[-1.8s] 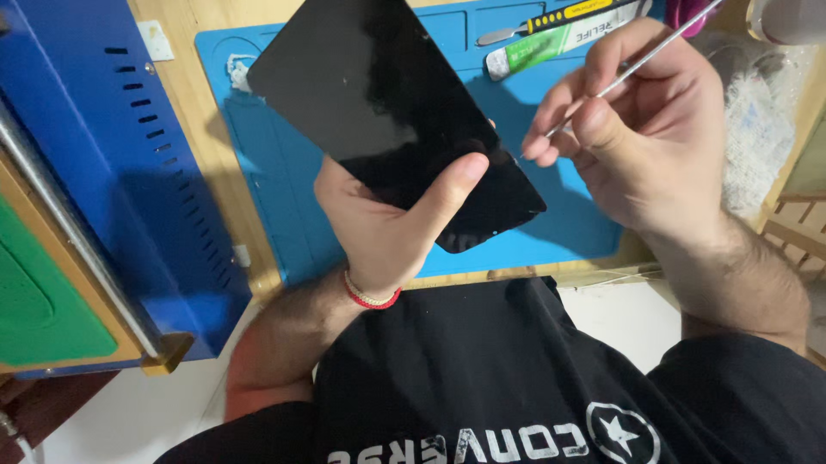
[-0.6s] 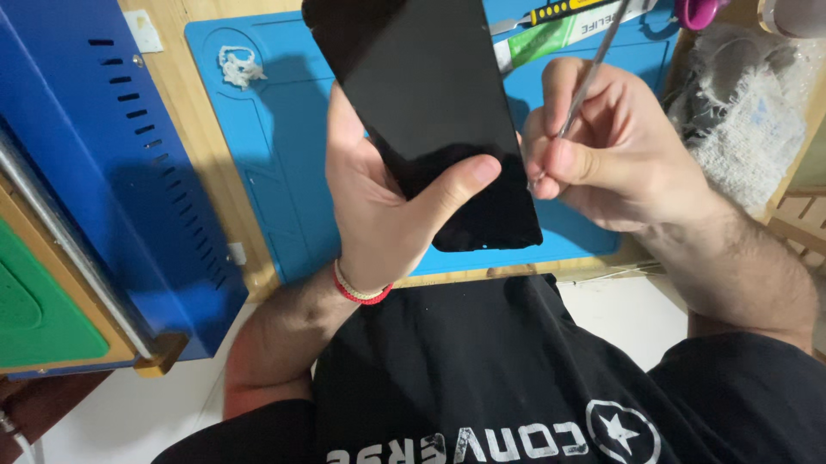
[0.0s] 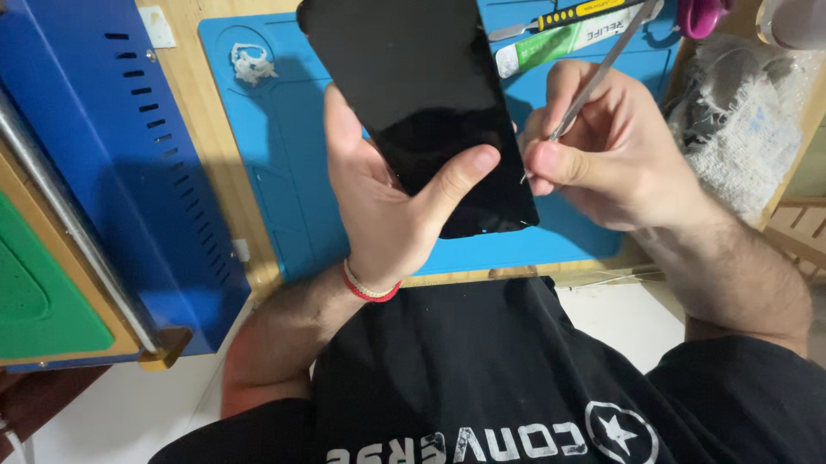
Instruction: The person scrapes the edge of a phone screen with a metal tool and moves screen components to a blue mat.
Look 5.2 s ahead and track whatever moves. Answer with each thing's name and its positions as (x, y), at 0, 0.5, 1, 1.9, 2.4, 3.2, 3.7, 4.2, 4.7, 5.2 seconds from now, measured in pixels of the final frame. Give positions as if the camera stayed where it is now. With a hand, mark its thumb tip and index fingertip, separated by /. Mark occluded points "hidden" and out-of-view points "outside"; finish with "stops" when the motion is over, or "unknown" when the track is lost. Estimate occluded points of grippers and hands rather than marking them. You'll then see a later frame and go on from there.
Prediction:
phone screen with orange flex cable: (423, 97) (430, 101) (402, 93) (398, 100) (424, 104) (427, 252) (526, 177) (497, 167) (468, 148) (471, 149)
metal scalpel: (594, 84) (613, 85) (668, 77) (679, 95) (666, 90) (699, 65) (707, 64) (680, 61) (691, 64) (693, 71)
left hand: (489, 145)/(399, 71) (492, 149)/(408, 76) (481, 151)/(387, 89) (480, 146)/(376, 108) (478, 135)/(403, 60) (495, 189)/(444, 216) (555, 198)/(573, 207) (527, 174)/(494, 119) (511, 170)/(456, 110) (515, 172)/(465, 116)
right hand: (532, 158)/(556, 133) (537, 166)/(572, 135) (581, 141)/(614, 109) (547, 140)/(571, 123) (532, 156)/(548, 133) (628, 135)/(620, 116) (580, 136)/(572, 116) (609, 105)/(566, 118) (559, 129)/(597, 104) (564, 126)/(620, 88)

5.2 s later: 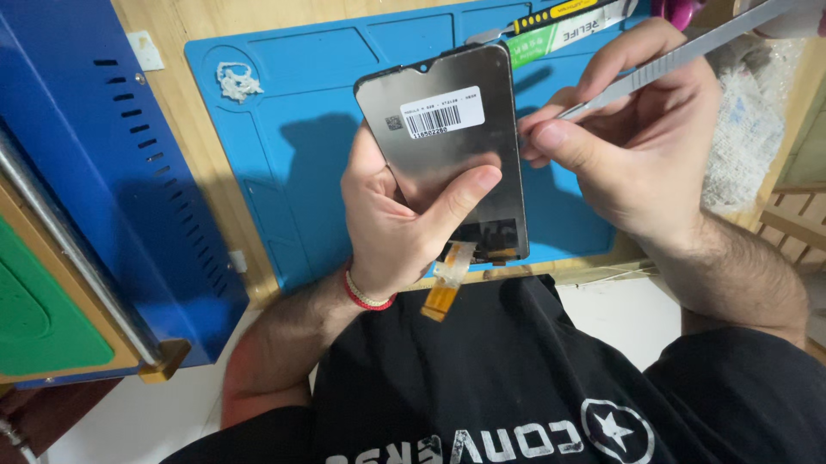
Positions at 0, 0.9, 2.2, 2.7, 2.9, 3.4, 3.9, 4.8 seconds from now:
phone screen with orange flex cable: (448, 155) (410, 147) (376, 95) (327, 100) (345, 101) (402, 118) (402, 109) (395, 108)
metal scalpel: (658, 70) (636, 89) (592, 84) (593, 102) (626, 94) (642, 121) (636, 111) (628, 121)
left hand: (491, 175)/(441, 122) (451, 147)/(389, 106) (372, 120)/(384, 130) (325, 117)/(264, 77) (356, 123)/(323, 75) (417, 159)/(410, 151) (411, 133)/(404, 120) (406, 130)/(400, 124)
right hand: (537, 128)/(590, 89) (493, 168)/(541, 132) (481, 165)/(521, 131) (481, 198)/(512, 164) (501, 172)/(518, 155) (538, 172)/(539, 159) (514, 166)/(520, 152) (497, 177)/(524, 157)

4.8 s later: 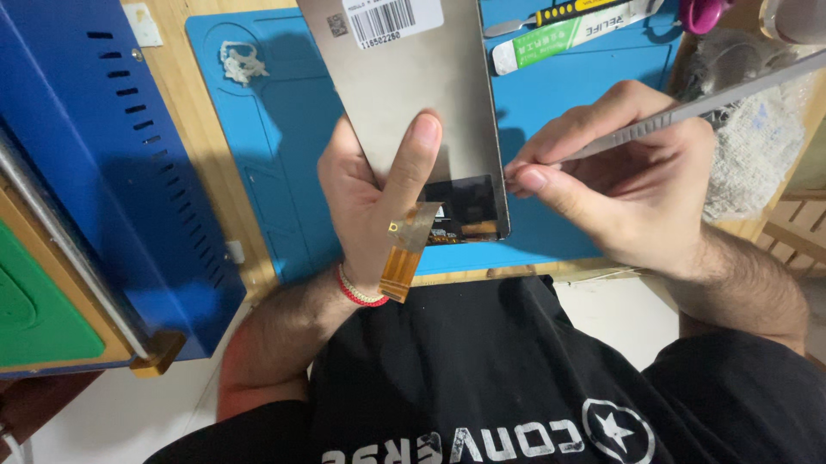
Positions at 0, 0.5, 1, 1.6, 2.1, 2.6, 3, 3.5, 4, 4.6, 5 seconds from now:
phone screen with orange flex cable: (416, 98) (397, 98) (418, 101) (412, 101) (401, 96) (383, 98) (395, 95) (409, 101) (380, 99) (413, 100) (394, 99)
metal scalpel: (661, 121) (653, 122) (662, 123) (655, 128) (654, 113) (642, 128) (652, 106) (655, 114) (639, 118) (652, 112) (652, 141)
left hand: (427, 122)/(418, 115) (407, 117)/(400, 90) (426, 122)/(421, 101) (422, 120)/(414, 103) (411, 115)/(407, 101) (393, 115)/(384, 102) (405, 117)/(389, 124) (424, 130)/(400, 154) (393, 122)/(378, 107) (429, 129)/(407, 152) (411, 129)/(385, 159)
right hand: (517, 174)/(547, 155) (508, 205)/(536, 180) (521, 184)/(553, 161) (512, 204)/(540, 180) (512, 190)/(541, 166) (499, 210)/(526, 195) (512, 180)/(536, 158) (514, 178)/(549, 158) (508, 214)/(528, 194) (513, 174)/(545, 151) (500, 198)/(525, 175)

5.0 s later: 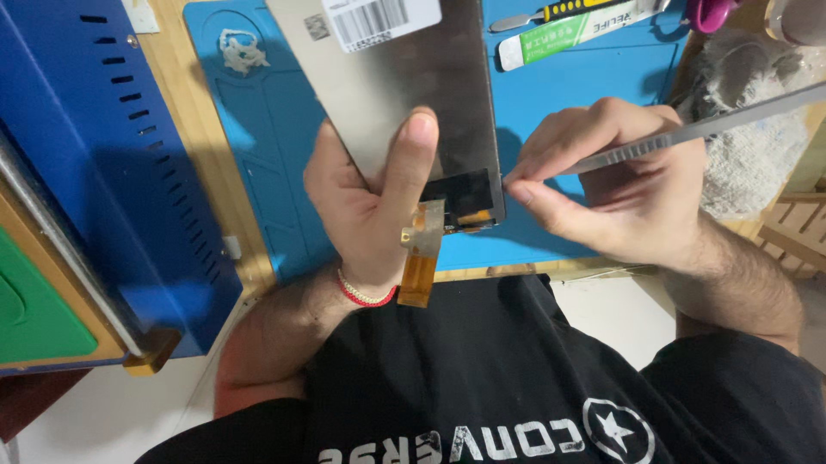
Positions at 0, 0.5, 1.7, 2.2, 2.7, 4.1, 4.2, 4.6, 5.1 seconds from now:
phone screen with orange flex cable: (403, 93) (404, 87) (373, 86) (397, 87) (400, 87) (356, 77) (364, 76) (370, 78) (373, 74)
metal scalpel: (665, 139) (679, 113) (688, 98) (701, 99) hidden hidden hidden hidden outside
left hand: (420, 124)/(392, 154) (420, 117)/(398, 127) (394, 107)/(375, 95) (414, 112)/(395, 110) (419, 111)/(402, 111) (373, 97)/(353, 54) (382, 96)/(365, 68) (389, 97)/(381, 79) (395, 94)/(388, 86)
right hand: (508, 196)/(534, 172) (529, 177)/(556, 152) (538, 169)/(561, 147) (539, 165)/(577, 139) (532, 132)/(537, 127) unknown

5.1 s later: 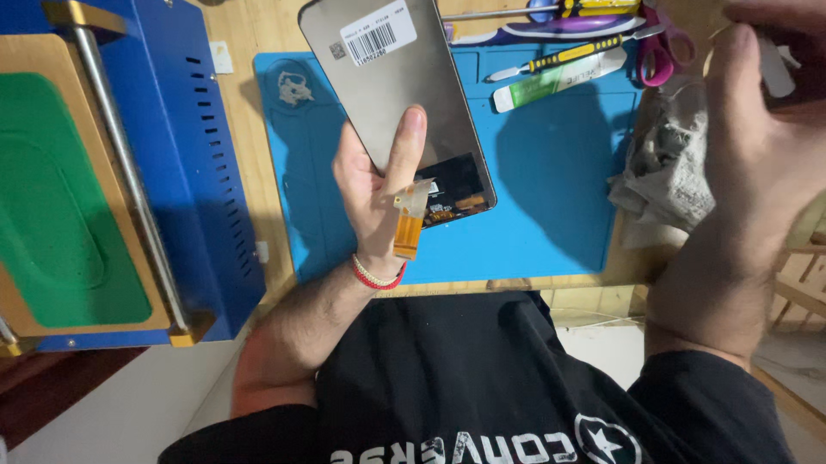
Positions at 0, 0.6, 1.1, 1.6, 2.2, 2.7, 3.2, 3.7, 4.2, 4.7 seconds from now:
phone screen with orange flex cable: (398, 103) (400, 104) (407, 103) (411, 107) (414, 110) (414, 111) (416, 111) (426, 111) (425, 108) (415, 106)
metal scalpel: (772, 64) (610, 127) (620, 102) (629, 127) (636, 92) (619, 111) (615, 110) (621, 122) (613, 139) (615, 134)
left hand: (413, 117)/(408, 113) (412, 116)/(403, 104) (419, 117)/(411, 110) (422, 119)/(411, 102) (424, 119)/(415, 106) (423, 120)/(413, 100) (429, 123)/(418, 118) (438, 126)/(425, 138) (427, 120)/(421, 109) (421, 117)/(413, 97)
right hand: (742, 28)/(736, 15) (572, 121)/(572, 125) (570, 130)/(589, 112) (605, 111)/(589, 121) (589, 107)/(571, 100) (641, 66)/(555, 132) (523, 158)/(536, 143) (513, 169)/(533, 156) (500, 197)/(518, 182) (507, 184)/(520, 174)

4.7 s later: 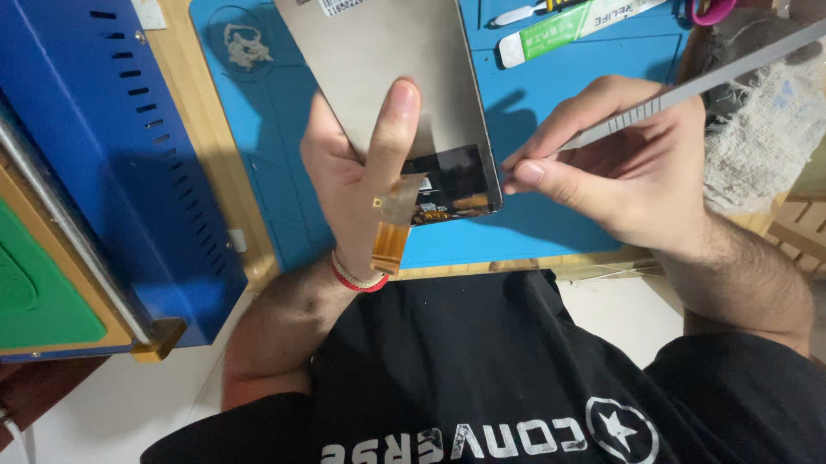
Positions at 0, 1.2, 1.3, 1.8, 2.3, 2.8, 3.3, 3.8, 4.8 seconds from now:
phone screen with orange flex cable: (390, 72) (368, 78) (369, 78) (313, 77) (379, 73) (414, 82) (404, 100) (412, 92) (516, 183)
metal scalpel: (658, 103) (649, 101) (649, 101) (596, 129) (671, 63) (672, 57) (664, 37) (700, 43) (711, 22)
left hand: (399, 88)/(388, 58) (380, 94)/(362, 57) (383, 94)/(367, 63) (337, 102)/(313, 66) (394, 108)/(367, 50) (417, 128)/(398, 101) (429, 148)/(390, 87) (441, 145)/(409, 100) (366, 177)/(484, 112)
right hand: (512, 170)/(529, 155) (508, 174)/(528, 155) (505, 177)/(524, 158) (485, 219)/(491, 202) (542, 126)/(559, 115) (578, 113)/(585, 107) (586, 96)/(585, 98) (609, 89)/(613, 74) (672, 41)/(677, 22)

